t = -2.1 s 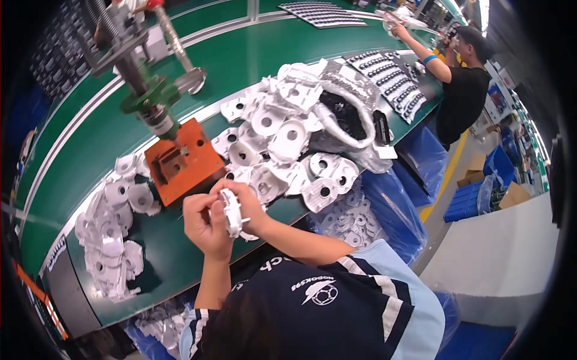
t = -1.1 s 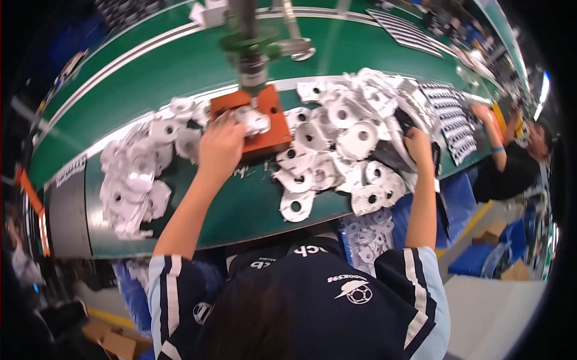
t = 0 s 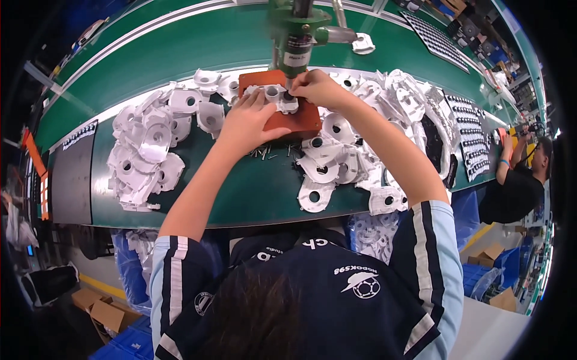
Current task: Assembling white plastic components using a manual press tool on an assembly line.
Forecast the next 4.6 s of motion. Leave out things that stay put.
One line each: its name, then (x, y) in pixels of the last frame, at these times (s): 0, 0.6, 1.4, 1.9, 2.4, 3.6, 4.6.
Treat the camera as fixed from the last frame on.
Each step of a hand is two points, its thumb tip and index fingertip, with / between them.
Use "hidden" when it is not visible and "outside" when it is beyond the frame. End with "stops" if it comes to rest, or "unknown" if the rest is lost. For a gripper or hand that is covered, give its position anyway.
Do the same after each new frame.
white plastic housing assembly: (273, 98) (265, 102) (266, 103) (262, 102) stops
small metal pin: hidden hidden hidden (320, 78) (290, 91) hidden hidden
small metal pin: hidden hidden hidden hidden hidden (265, 152) (285, 91)
left hand: (280, 129)/(267, 109) (281, 135)/(269, 102) (282, 134)/(269, 103) (283, 134)/(268, 103) (283, 134)/(267, 104) (263, 114)/(265, 106) (268, 117)/(266, 106)
right hand: (290, 93)/(294, 95) (294, 156)/(295, 152) (290, 156)/(288, 152) (316, 105)/(321, 102) (292, 97)/(293, 89) (273, 165)/(273, 160) (286, 92)/(292, 89)

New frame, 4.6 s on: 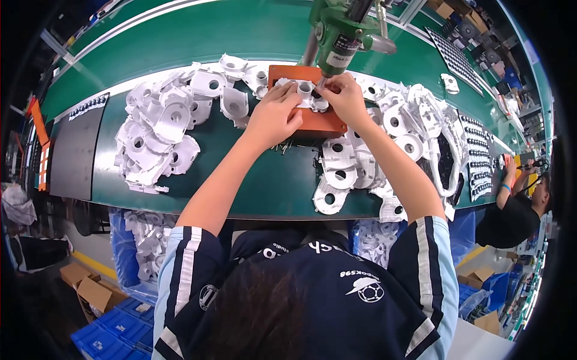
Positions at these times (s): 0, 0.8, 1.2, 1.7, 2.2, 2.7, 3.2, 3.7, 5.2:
white plastic housing assembly: (304, 94) (302, 92) (304, 91) (305, 92) (285, 84) (408, 51) stops
press lever with red knob: (382, 18) (382, 18) (376, 12) (423, 82) (386, 25) stops
white plastic housing base: (234, 103) (234, 103) (234, 103) (234, 103) (234, 103) (234, 103) (254, 138) (264, 158) (302, 93)
white plastic housing cover: hidden hidden hidden hidden (426, 111) (425, 110) (322, 145) (295, 155) (305, 89)
left hand: (297, 111)/(296, 100) (296, 112)/(295, 101) (293, 111)/(291, 101) (292, 110)/(284, 87) (272, 69)/(265, 67) (233, 96)/(211, 77) (230, 124)/(236, 114) (262, 135)/(265, 120) (301, 105)/(301, 99)
right hand: (318, 90)/(323, 88) (365, 81)/(362, 70) outside (474, 148)/(443, 163) (414, 66)/(417, 58) (422, 131)/(433, 110) (325, 173)/(329, 136) (295, 184)/(297, 149) (437, 169)/(438, 164)

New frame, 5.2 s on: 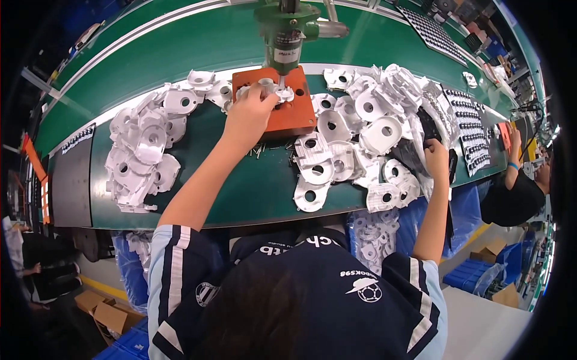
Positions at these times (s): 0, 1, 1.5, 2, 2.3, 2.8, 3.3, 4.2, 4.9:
press lever with red knob: (331, 11) (331, 11) (331, 11) (331, 11) (331, 11) (331, 11) (331, 11) (356, 83) outside
white plastic housing base: (267, 95) (268, 97) (264, 99) (266, 100) (265, 99) (264, 98) (258, 97) (255, 93) (199, 93)
white plastic housing cover: (269, 91) (269, 93) (264, 95) (266, 95) (264, 95) (263, 94) (257, 92) (255, 89) (200, 89)
small black insert: (427, 143) (283, 92) (280, 93) (280, 93) (280, 93) (280, 93) (280, 93) (280, 93) hidden
small metal pin: hidden hidden hidden (249, 146) (291, 95) (281, 89) hidden hidden hidden
left hand: (268, 107)/(267, 101) (277, 131)/(269, 105) (257, 103)/(260, 100) (263, 103)/(261, 101) (263, 108)/(260, 104) (263, 110)/(261, 106) (283, 122)/(276, 90) (278, 127)/(261, 90) (231, 70)/(230, 66)
right hand: (427, 148)/(427, 143) (285, 91)/(286, 87) (275, 141)/(271, 135) (256, 159)/(257, 155) (294, 102)/(296, 96) (282, 90)/(286, 85) (348, 24)/(351, 17) (360, 199)/(385, 183) (368, 29)/(353, 32)

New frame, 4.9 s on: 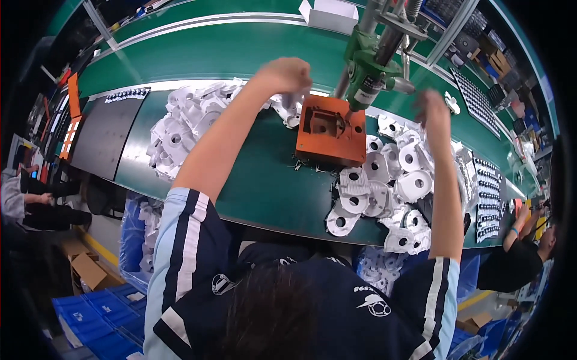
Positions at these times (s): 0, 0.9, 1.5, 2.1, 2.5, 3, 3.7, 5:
white plastic housing base: (291, 101) (430, 87) stops
white plastic housing cover: (292, 97) (431, 85) stops
white plastic housing base: hidden (286, 82) (323, 176) (326, 184) (363, 169) (326, 121) (331, 122) (332, 125)
white plastic housing cover: (376, 166) (384, 163) (326, 175) (322, 193) (361, 177) (326, 118) (330, 117) (331, 121)
small black insert: hidden hidden hidden hidden hidden hidden (408, 146) (347, 124)
left hand: (308, 89)/(306, 85) (267, 85)/(270, 80) (319, 154)/(314, 157) (334, 187)/(325, 182) (356, 201)/(354, 176) (310, 132)/(311, 125) (319, 129)/(319, 121) (327, 143)/(320, 131)
right hand: (429, 92)/(416, 90) (392, 168)/(392, 155) (329, 180)/(333, 153) (317, 209)/(331, 169) (381, 192)/(388, 154) (450, 201)/(452, 200) (405, 150)/(402, 138) (355, 128)/(350, 121)

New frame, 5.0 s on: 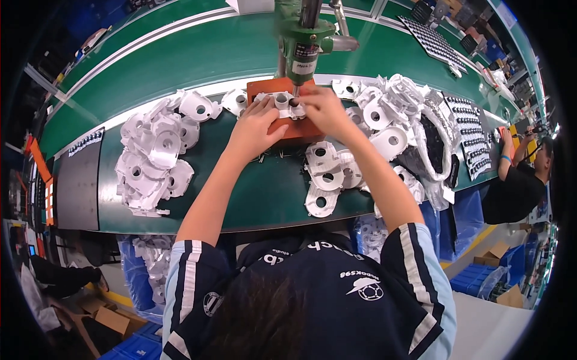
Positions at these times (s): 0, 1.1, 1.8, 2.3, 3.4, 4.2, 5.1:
press lever with red knob: (341, 18) (341, 18) (341, 18) (341, 18) (373, 14) (375, 13) (343, 12)
white plastic housing base: (281, 107) (282, 107) (274, 107) (282, 106) (291, 107) (286, 102) (267, 62)
white plastic housing cover: (281, 103) (289, 100) (297, 101) (281, 101) (292, 100) (291, 105) (336, 58)
left hand: (283, 127)/(272, 117) (282, 124)/(273, 116) (276, 125)/(267, 115) (281, 125)/(271, 116) (292, 131)/(280, 112) (287, 105)/(284, 81) (217, 84)/(209, 66)
right hand: (307, 102)/(300, 97) (303, 99)/(300, 95) (306, 101)/(309, 94) (297, 97)/(300, 94) outside outside (390, 111)/(393, 99)

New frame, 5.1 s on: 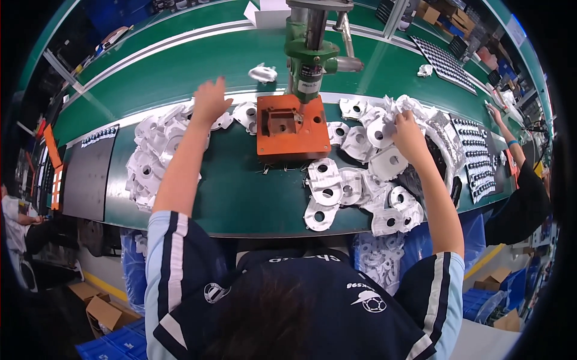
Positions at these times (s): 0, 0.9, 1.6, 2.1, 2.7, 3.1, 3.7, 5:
white plastic housing base: (218, 119) (279, 172) (287, 183) (289, 186) (283, 124) (290, 121) stops
white plastic housing cover: (399, 112) (292, 163) (297, 176) (297, 182) (285, 121) stops
small black insert: hidden hidden hidden hidden hidden (429, 159) (411, 125) (299, 119)
left hand: (229, 96)/(221, 78) (263, 145)/(292, 142) (270, 156)/(303, 159) (274, 162)/(301, 166) (271, 140)/(271, 130) (277, 131)/(276, 125) (295, 155)/(282, 131) (296, 157)/(286, 123)
right hand: (394, 131)/(397, 119) (307, 185)/(296, 171) (311, 199)/(306, 184) (318, 195)/(312, 184) (431, 146)/(433, 146) (427, 163)/(430, 157) (417, 126)/(415, 121) (320, 157)/(315, 161)

